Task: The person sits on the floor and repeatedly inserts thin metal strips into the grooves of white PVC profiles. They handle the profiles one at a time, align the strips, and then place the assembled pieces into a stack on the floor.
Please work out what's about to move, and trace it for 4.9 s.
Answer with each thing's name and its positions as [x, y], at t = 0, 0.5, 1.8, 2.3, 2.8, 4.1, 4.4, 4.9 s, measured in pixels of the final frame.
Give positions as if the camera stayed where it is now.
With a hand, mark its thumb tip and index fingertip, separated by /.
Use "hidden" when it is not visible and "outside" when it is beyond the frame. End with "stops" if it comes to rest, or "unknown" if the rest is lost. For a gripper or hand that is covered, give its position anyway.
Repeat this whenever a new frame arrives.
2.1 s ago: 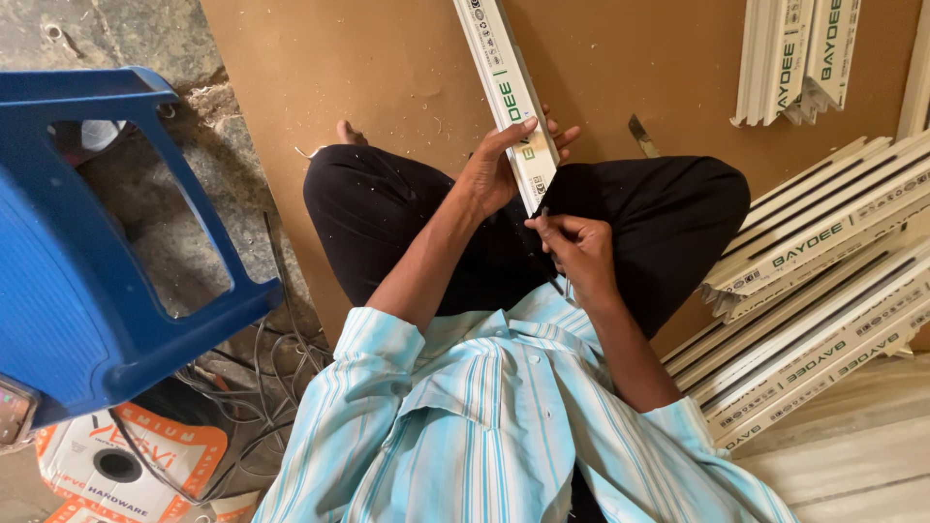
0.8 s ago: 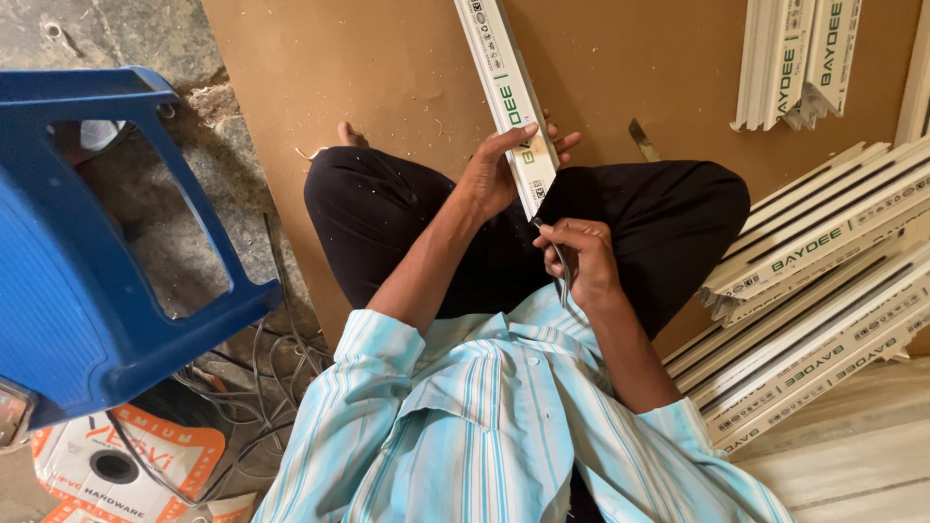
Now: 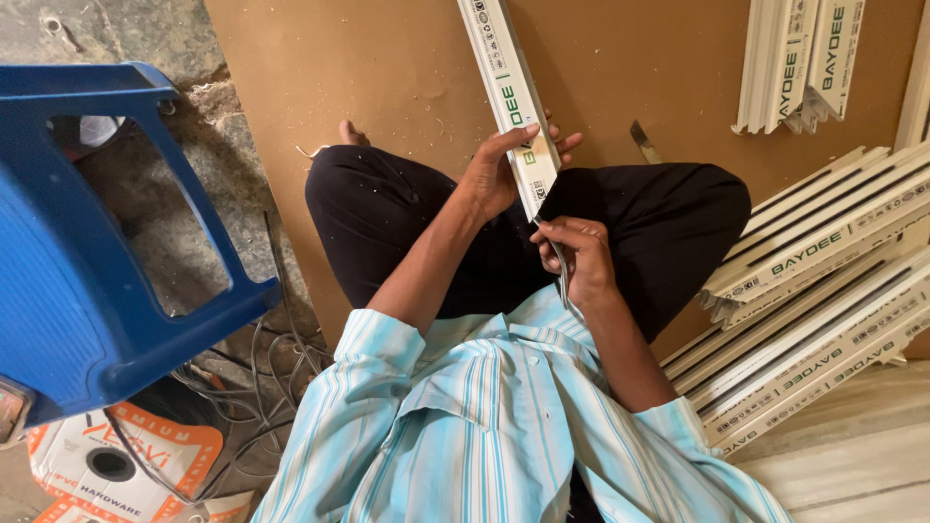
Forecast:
white PVC profile with green lettering: [503, 81] [503, 81] [503, 80] [503, 61] [507, 76] stops
left hand: [532, 127]/[549, 114] [532, 127]/[548, 115] [530, 130]/[546, 115] [533, 131]/[550, 123] [534, 135]/[549, 125] [535, 134]/[546, 134] stops
right hand: [546, 224]/[541, 238] [543, 223]/[538, 236] [534, 220]/[530, 228] [537, 220]/[534, 228] stops

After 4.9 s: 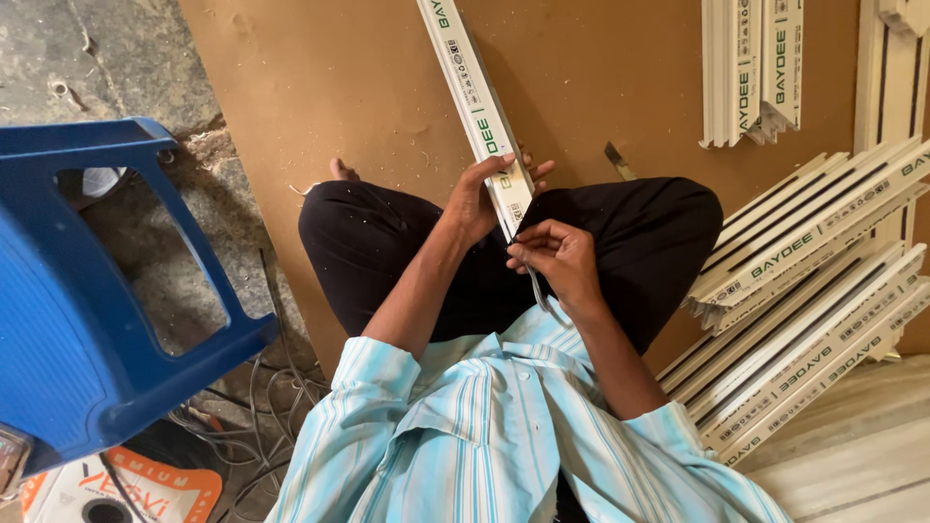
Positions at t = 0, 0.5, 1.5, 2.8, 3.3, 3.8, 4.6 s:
white PVC profile with green lettering: [475, 106] [471, 100] [490, 111] [497, 168] [511, 184] [515, 184] [529, 187]
thin dark grey strip: [535, 283] [512, 266] [532, 248] [499, 207] [503, 191] [504, 190] hidden
left hand: [508, 157]/[520, 155] [501, 152]/[515, 153] [522, 230]/[522, 193] [484, 155]/[492, 164] [473, 112]/[476, 137] [472, 112]/[476, 131] [507, 145]/[538, 161]
right hand: [513, 246]/[519, 239] [505, 234]/[511, 228] [533, 177]/[530, 171] [534, 233]/[543, 220] [555, 248]/[558, 234] [562, 248]/[562, 237] [577, 252]/[559, 238]

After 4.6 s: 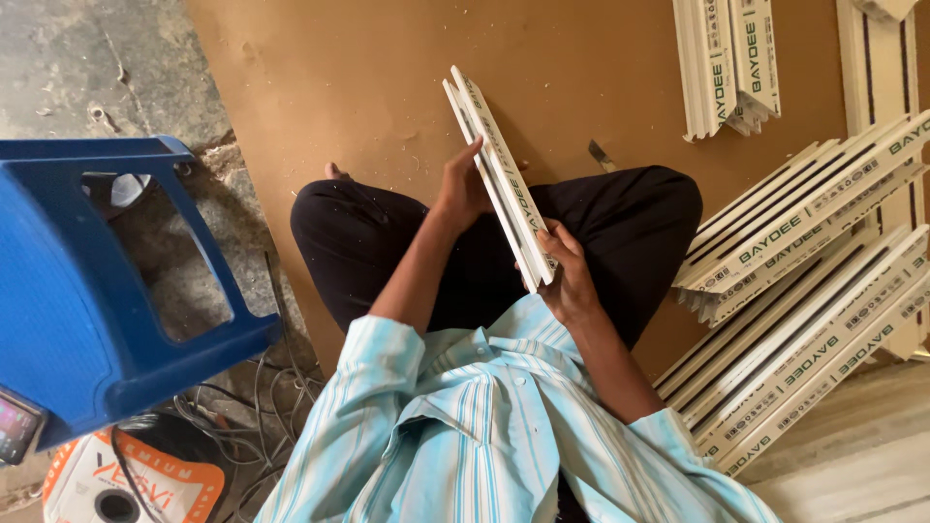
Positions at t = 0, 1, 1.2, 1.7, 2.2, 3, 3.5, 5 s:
white PVC profile with green lettering: [500, 174] [502, 132] [520, 126] [550, 116] [664, 118] outside [860, 232] [860, 222]
left hand: [477, 135]/[511, 152] [525, 166]/[517, 134] [543, 163]/[535, 132] [577, 175]/[560, 149] [635, 183]/[637, 161] [512, 189]/[512, 182] [508, 184]/[506, 180] [499, 180]/[499, 176]
right hand: [544, 232]/[530, 222] [567, 257]/[546, 228] [539, 285]/[553, 219] [546, 271]/[601, 200] [612, 275]/[691, 209] [793, 300]/[871, 307] [759, 281]/[825, 287] [744, 236]/[848, 238]

